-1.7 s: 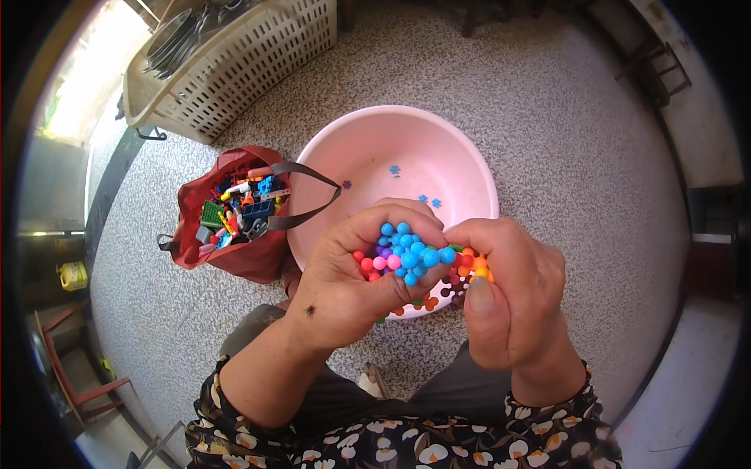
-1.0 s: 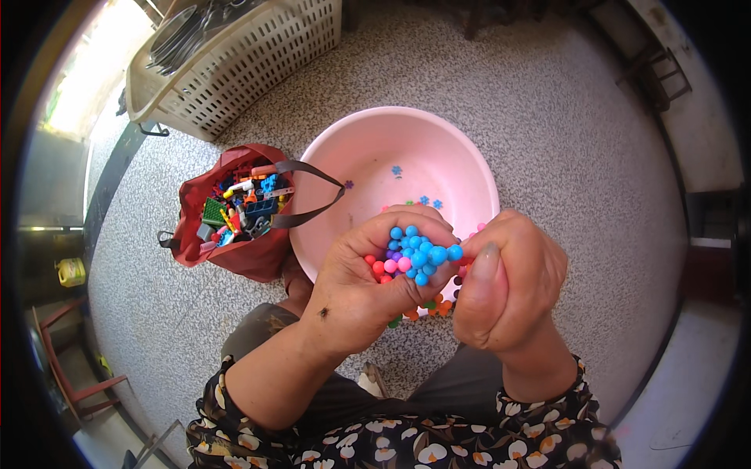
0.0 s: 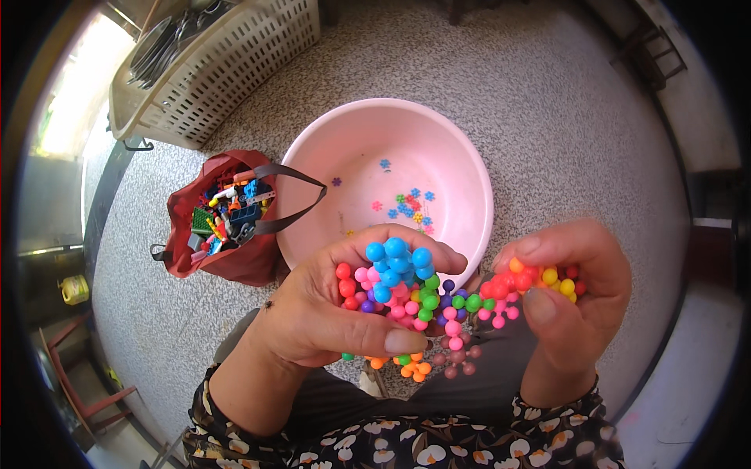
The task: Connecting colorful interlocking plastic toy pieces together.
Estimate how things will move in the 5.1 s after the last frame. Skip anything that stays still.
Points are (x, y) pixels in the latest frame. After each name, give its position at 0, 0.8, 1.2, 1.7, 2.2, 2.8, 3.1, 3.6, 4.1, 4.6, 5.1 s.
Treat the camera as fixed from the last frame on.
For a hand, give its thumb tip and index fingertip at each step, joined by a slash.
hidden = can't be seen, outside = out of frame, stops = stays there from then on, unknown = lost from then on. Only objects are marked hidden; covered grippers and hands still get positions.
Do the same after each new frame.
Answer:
large multicolored interlocking toy assembly: (405, 299) (396, 280) (397, 279) (398, 277) (396, 285) (398, 302) (407, 300) (406, 338) (408, 348) (417, 336) (419, 335)
small bunch of colorful toy pieces: (534, 280) (490, 299) (477, 301) (488, 295) (509, 283) (549, 249) (495, 276) (551, 259) (524, 307) hidden hidden
left hand: (411, 353)/(442, 256) (420, 312)/(432, 231) (419, 301)/(434, 238) (429, 298)/(432, 243) (436, 312)/(427, 235) (393, 317)/(434, 256) (417, 317)/(430, 283) (379, 371)/(447, 288) (372, 377)/(438, 294) (413, 354)/(456, 290) (404, 359)/(440, 293)
right hand: (533, 288)/(529, 251) (458, 291)/(474, 264) (454, 293)/(462, 257) (465, 283)/(473, 257) (477, 275)/(488, 249) (542, 238)/(544, 210) (450, 290)/(452, 267) (532, 264)/(522, 242) (489, 339)/(492, 307) (469, 345)/(472, 324) (482, 353)/(465, 328)

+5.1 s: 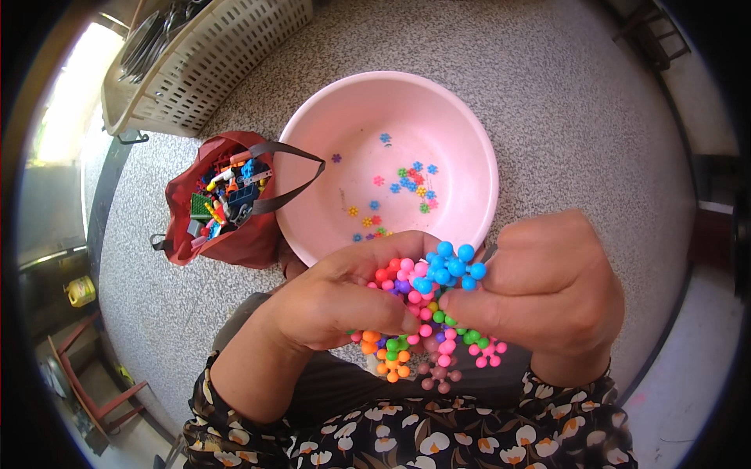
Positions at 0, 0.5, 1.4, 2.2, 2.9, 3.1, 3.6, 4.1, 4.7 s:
large multicolored interlocking toy assembly: (420, 310) (418, 308) (411, 316) (405, 325) (412, 244) (404, 208) (382, 166) (375, 172) (332, 242)
small bunch of colorful toy pieces: hidden hidden (461, 284) (513, 289) (600, 172) (587, 199) (452, 214) (473, 191) (553, 187)
left hand: (405, 336)/(443, 264) (411, 326)/(452, 273) (390, 343)/(453, 266) (378, 347)/(441, 262) (377, 321)/(413, 161) (406, 298)/(402, 147) (407, 219)/(352, 108) (386, 214)/(345, 110) (263, 227)/(391, 141)
right hand: (490, 329)/(471, 300) (475, 313)/(464, 297) (469, 327)/(467, 306) (465, 299)/(455, 265) (612, 137)/(584, 139) (608, 153)/(580, 159) (395, 212)/(406, 186) (417, 191)/(415, 188) (560, 144)/(544, 148)

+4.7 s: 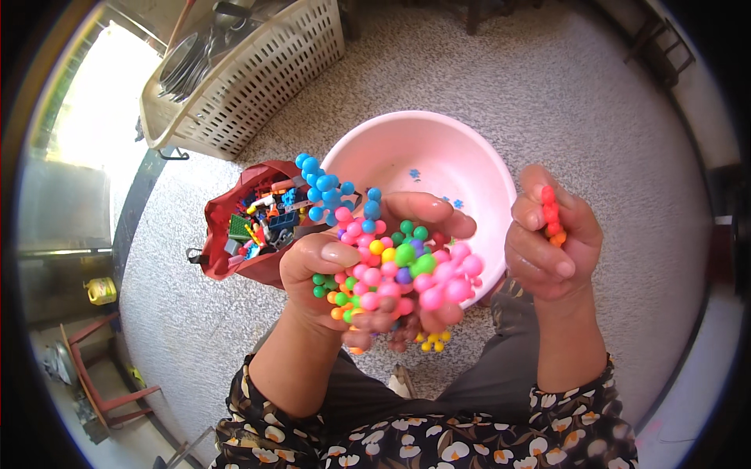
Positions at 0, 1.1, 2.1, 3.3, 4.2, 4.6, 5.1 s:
large multicolored interlocking toy assembly: (390, 260) (424, 229) (387, 292) (399, 306) (421, 296) (423, 287) (424, 277)
small bunch of colorful toy pieces: (553, 220) (492, 264) (534, 262) (549, 317) (536, 317) (531, 313) (534, 297)
left hand: (341, 246)/(433, 188) (431, 300)/(423, 174) (420, 161)/(441, 106) (396, 310)/(430, 234) (409, 306)/(436, 225) (392, 319)/(427, 226) (377, 305)/(406, 176)
right hand: (560, 186)/(545, 191) (477, 215)/(459, 206) (547, 254)/(509, 242) (490, 339)/(522, 308) (491, 316)/(492, 298) (474, 303)/(483, 289) (474, 292)/(489, 279)

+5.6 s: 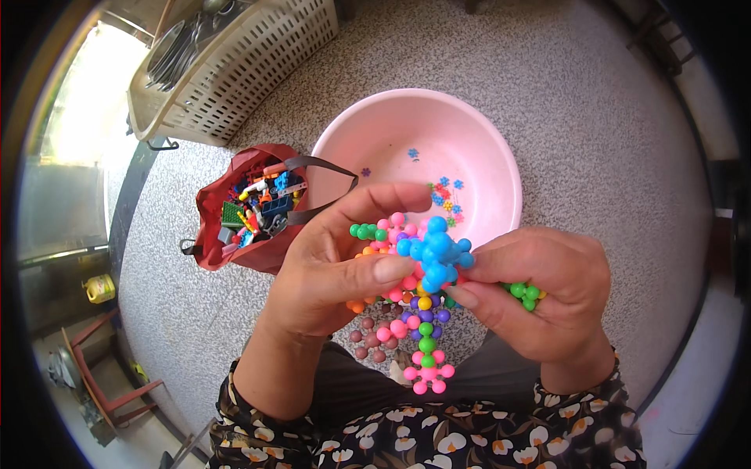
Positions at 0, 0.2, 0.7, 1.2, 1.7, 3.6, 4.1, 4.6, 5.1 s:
large multicolored interlocking toy assembly: (415, 287) (415, 295) (413, 286) (409, 286) (400, 299) (406, 285) (410, 281) (394, 276) (406, 267)
small bunch of colorful toy pieces: (524, 294) (527, 300) (516, 288) (508, 278) (528, 277) (539, 317) (528, 313) (537, 226) (527, 228)
left hand: (410, 259)/(410, 171) (404, 284)/(425, 220) (403, 257)/(421, 214) (393, 257)/(413, 211) (376, 287)/(416, 229) (389, 230)/(422, 210) (392, 233)/(420, 212) (368, 234)/(411, 214) (365, 232)/(404, 192)
right hand: (462, 290)/(476, 274) (461, 294)/(477, 281) (454, 287)/(469, 276) (450, 281)/(462, 273) (465, 295)/(470, 271) (473, 287)/(479, 276) (466, 290)/(468, 266) (556, 179)/(503, 175) (531, 188)/(500, 184)

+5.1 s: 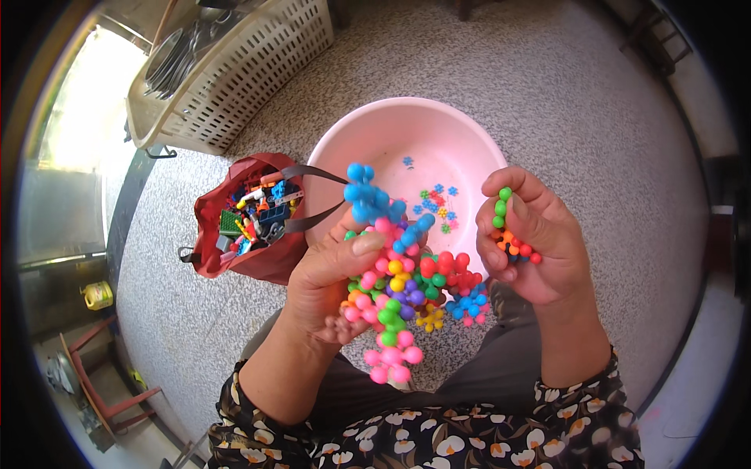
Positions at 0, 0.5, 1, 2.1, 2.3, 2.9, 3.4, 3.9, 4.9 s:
large multicolored interlocking toy assembly: (397, 272) (420, 260) (402, 267) (408, 258) (405, 257) (415, 257) (419, 231) (425, 233) (441, 264)
small bunch of colorful toy pieces: (510, 232) (508, 229) (513, 237) (522, 260) (529, 254) hidden hidden hidden (547, 294)
left hand: (356, 240)/(394, 201) (279, 241)/(417, 176) (387, 309)/(401, 185) (410, 305)/(415, 208) (403, 296)/(400, 208) (398, 263)/(396, 199) (401, 233)/(404, 202) (410, 244)/(415, 190) (441, 310)/(441, 207)
right hand: (514, 194)/(485, 191) (488, 218)/(479, 216) (495, 250)/(482, 228) (483, 280)/(487, 248) (491, 275)/(491, 251) (481, 277)/(472, 246) (489, 267)/(483, 242) (484, 278)/(481, 259) (497, 292)/(509, 275)

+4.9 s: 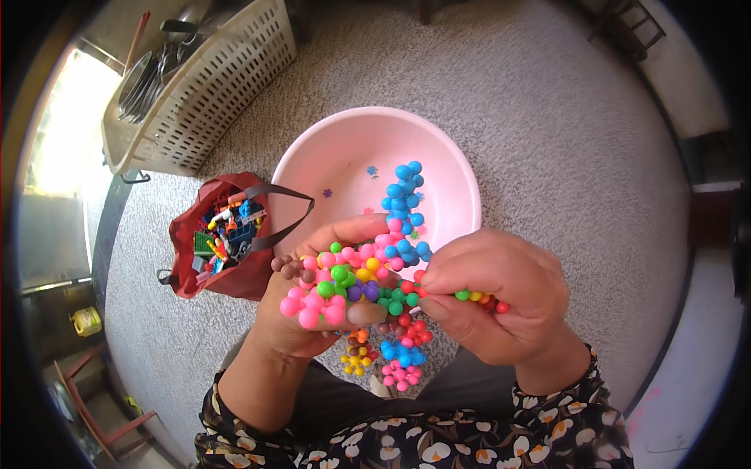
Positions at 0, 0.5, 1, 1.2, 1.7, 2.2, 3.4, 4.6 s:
large multicolored interlocking toy assembly: (370, 276) (359, 291) (366, 278) (364, 275) (350, 269) (361, 284) (335, 276) (346, 281)
small bunch of colorful toy pieces: (482, 300) (475, 324) (468, 315) (456, 304) (496, 274) (476, 322) (465, 295) (418, 307)
left hand: (375, 321)/(376, 217) (374, 344)/(382, 229) (365, 322)/(383, 227) (367, 312)/(379, 226) (314, 324)/(368, 228) (337, 321)/(372, 230) (343, 320)/(353, 217) (343, 321)/(346, 227)
right hand: (428, 300)/(436, 283) (421, 309)/(420, 300) (421, 302)/(415, 295) (416, 285)/(412, 278) (448, 276)/(447, 263) (418, 311)/(421, 304) (416, 311)/(420, 275) (410, 327)/(427, 298)

